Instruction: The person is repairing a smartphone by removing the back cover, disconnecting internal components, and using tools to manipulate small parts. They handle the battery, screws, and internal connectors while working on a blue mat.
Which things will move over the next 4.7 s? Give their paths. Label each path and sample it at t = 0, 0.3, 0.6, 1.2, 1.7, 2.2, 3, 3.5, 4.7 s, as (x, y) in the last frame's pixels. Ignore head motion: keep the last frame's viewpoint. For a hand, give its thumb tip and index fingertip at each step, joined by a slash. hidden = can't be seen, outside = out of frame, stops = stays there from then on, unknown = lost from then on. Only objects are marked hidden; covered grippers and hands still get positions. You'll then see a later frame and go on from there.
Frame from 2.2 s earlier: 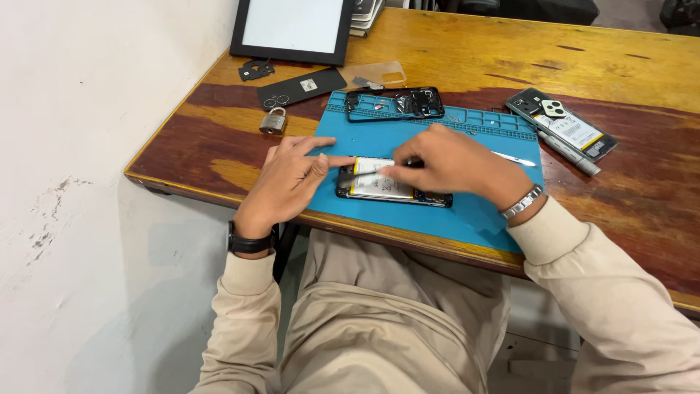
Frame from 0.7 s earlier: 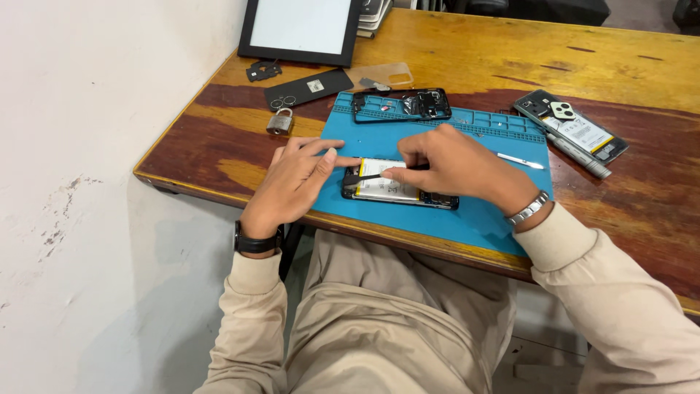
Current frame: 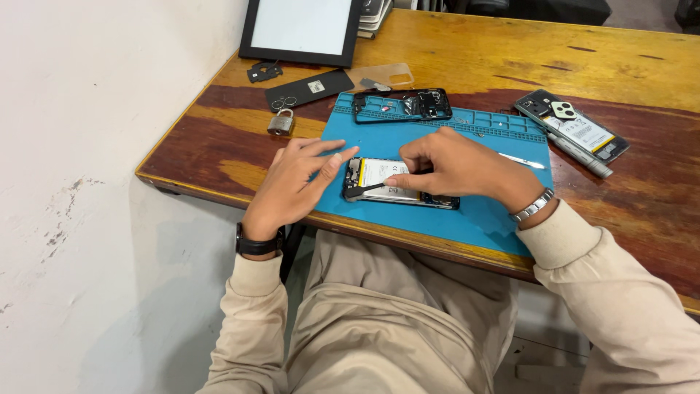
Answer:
small black cleaning brush: (396, 181) (398, 180) (398, 181) (398, 182) (397, 183) (394, 182) (395, 184) (397, 169) (416, 141)
left hand: (339, 162)/(356, 153) (347, 174)/(354, 174) (348, 178)/(355, 173) (355, 205)/(354, 163) (357, 210)/(352, 178) (357, 215)/(353, 177) (365, 214)/(360, 167) (359, 213)/(356, 171) (365, 218)/(357, 156)
right hand: (390, 186)/(426, 184) (390, 187)/(426, 185) (390, 186)/(425, 187) (392, 185)/(427, 185) (393, 187)/(427, 187) (397, 185)/(430, 186) (398, 187)/(431, 188) (400, 172)/(433, 171) (420, 142)/(435, 139)

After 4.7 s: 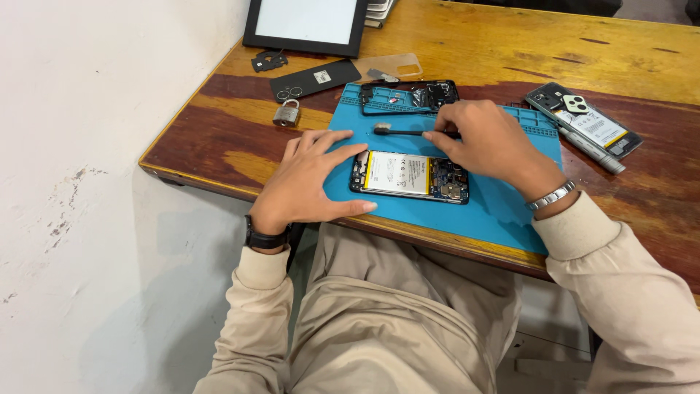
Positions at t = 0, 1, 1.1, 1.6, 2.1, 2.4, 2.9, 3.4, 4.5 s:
small black cleaning brush: (424, 134) (388, 140) stops
left hand: (369, 212)/(361, 149) (373, 210)/(366, 159) (375, 209)/(364, 152) (376, 207)/(363, 150) (376, 176)/(358, 129) (370, 160)/(371, 150) (365, 156)/(371, 146) (364, 154)/(367, 149) (356, 156)/(369, 140)
right hand: (426, 136)/(441, 133) (413, 210)/(410, 158) (411, 204)/(407, 149) (410, 207)/(404, 147) (396, 200)/(392, 142) (395, 171)/(407, 145) (393, 165)/(416, 147) (391, 165)/(410, 146) (380, 208)/(356, 179)

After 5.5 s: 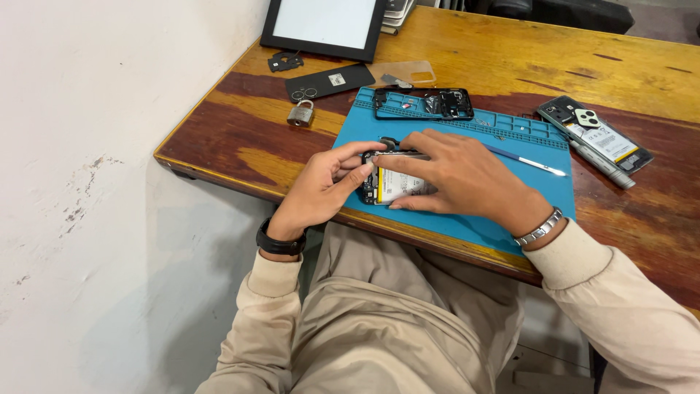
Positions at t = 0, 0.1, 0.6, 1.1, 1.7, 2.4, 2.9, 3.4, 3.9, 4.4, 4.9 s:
opened smartphone with exposed battery and circuit board: (420, 180) (420, 179) (420, 175) (422, 174) (422, 172) (421, 185) (431, 189) (468, 172) stops
black phone midframe: (423, 104) (423, 104) (423, 104) (423, 104) (423, 104) (423, 104) (423, 104) (423, 104) (423, 104) (423, 104) (444, 106)
left hand: (372, 170)/(385, 147) (374, 178)/(384, 148) (376, 171)/(383, 142) (378, 171)/(386, 142) (387, 178)/(378, 143) (370, 169)/(380, 155) (372, 172)/(382, 160) (404, 196)/(393, 175) (466, 249)/(465, 205) (480, 239)/(458, 187) (465, 119)/(441, 88)
right hand: (393, 208)/(377, 159) (393, 207)/(378, 160) (395, 202)/(375, 158) (395, 203)/(375, 158) (401, 210)/(380, 155) (396, 206)/(387, 160) (402, 200)/(390, 167) (474, 154)/(486, 139) (472, 152)/(486, 142) (502, 135)/(512, 137) (547, 108)/(555, 114)

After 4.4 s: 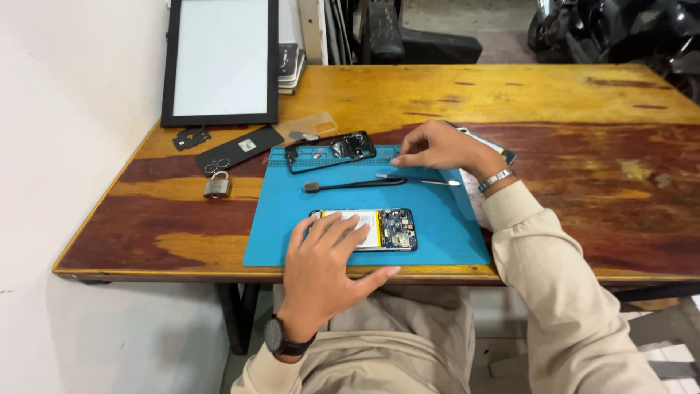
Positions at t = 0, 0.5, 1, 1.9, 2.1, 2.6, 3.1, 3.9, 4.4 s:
black phone midframe: (330, 152) (340, 150) (363, 135) (385, 129) (385, 131) (387, 133) (383, 145) (381, 220) (377, 225)
left hand: (396, 268)/(366, 224) (361, 157)/(335, 132) (375, 162)/(363, 112) (364, 123)/(349, 117) (360, 114)/(349, 120) (371, 123)/(360, 116) (377, 144)/(361, 138) (365, 261)/(345, 191) (354, 258)/(339, 203)
right hand: (396, 165)/(406, 164) (426, 135)/(434, 138) (421, 126)/(420, 125) (432, 120)/(423, 103) (432, 123)/(420, 99) (438, 108)/(421, 129) (434, 157)/(413, 142) (426, 241)/(410, 191) (419, 252)/(405, 201)

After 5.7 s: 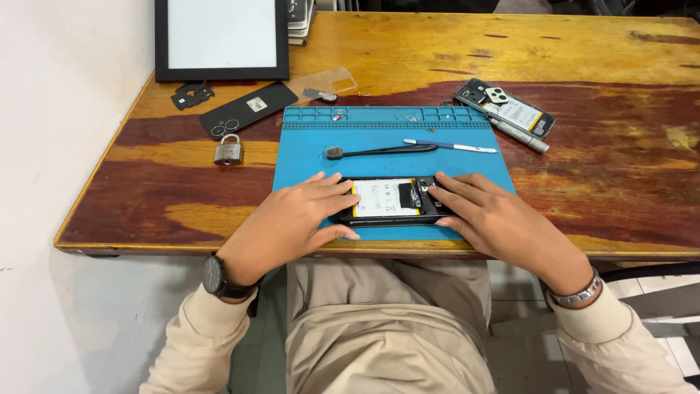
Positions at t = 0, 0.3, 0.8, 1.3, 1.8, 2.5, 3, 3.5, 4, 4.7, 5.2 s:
opened smartphone with exposed battery and circuit board: (394, 200) (395, 200) (399, 204) (399, 180) (394, 178) (393, 193) (402, 195) (401, 201) (410, 198) (408, 199) (408, 192)
black phone midframe: (394, 200) (395, 200) (399, 204) (397, 178) (393, 170) (393, 190) (403, 193) (402, 199) (408, 196) (406, 197) (406, 191)
left hand: (351, 238)/(353, 196) (355, 231)/(355, 198) (355, 230)/(366, 208) (358, 188)/(359, 168) (349, 168)/(349, 159) (335, 191)/(340, 176) (386, 202)/(399, 178) (397, 210)/(408, 194) (380, 201)/(376, 187) (380, 203)/(383, 188) (384, 196)/(393, 184)
right hand: (441, 224)/(437, 187) (441, 223)/(435, 186) (442, 233)/(440, 196) (439, 187)/(445, 169) (433, 178)/(444, 166) (449, 191)/(450, 179) (435, 206)/(432, 185) (431, 211)/(423, 191) (442, 204)/(443, 187) (427, 218)/(428, 191) (415, 198)/(418, 181)

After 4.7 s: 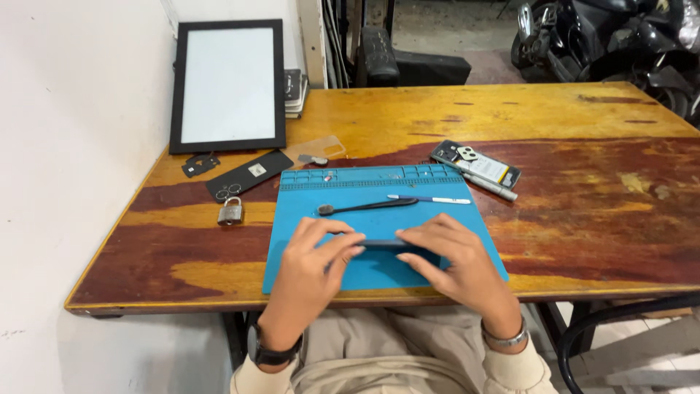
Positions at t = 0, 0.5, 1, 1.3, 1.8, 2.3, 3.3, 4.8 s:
opened smartphone with exposed battery and circuit board: (382, 244) (381, 237) (384, 211) (342, 227) (328, 225) (317, 229) (300, 244) (319, 231)
black phone midframe: (382, 242) (381, 236) (386, 211) (347, 225) (329, 225) (317, 229) (300, 244) (319, 231)
left hand: (359, 249)/(360, 235) (362, 242)/(368, 231) (362, 225)/(373, 218) (347, 226)/(348, 214) (317, 222)/(336, 207) (282, 216)/(322, 209) (278, 217)/(314, 215) (323, 220)/(329, 216)
right hand: (404, 260)/(401, 235) (390, 242)/(391, 227) (406, 238)/(403, 244) (363, 255)/(361, 237) (352, 256)/(352, 231) (350, 258)/(350, 237) (350, 265)/(340, 244) (357, 259)/(365, 268)

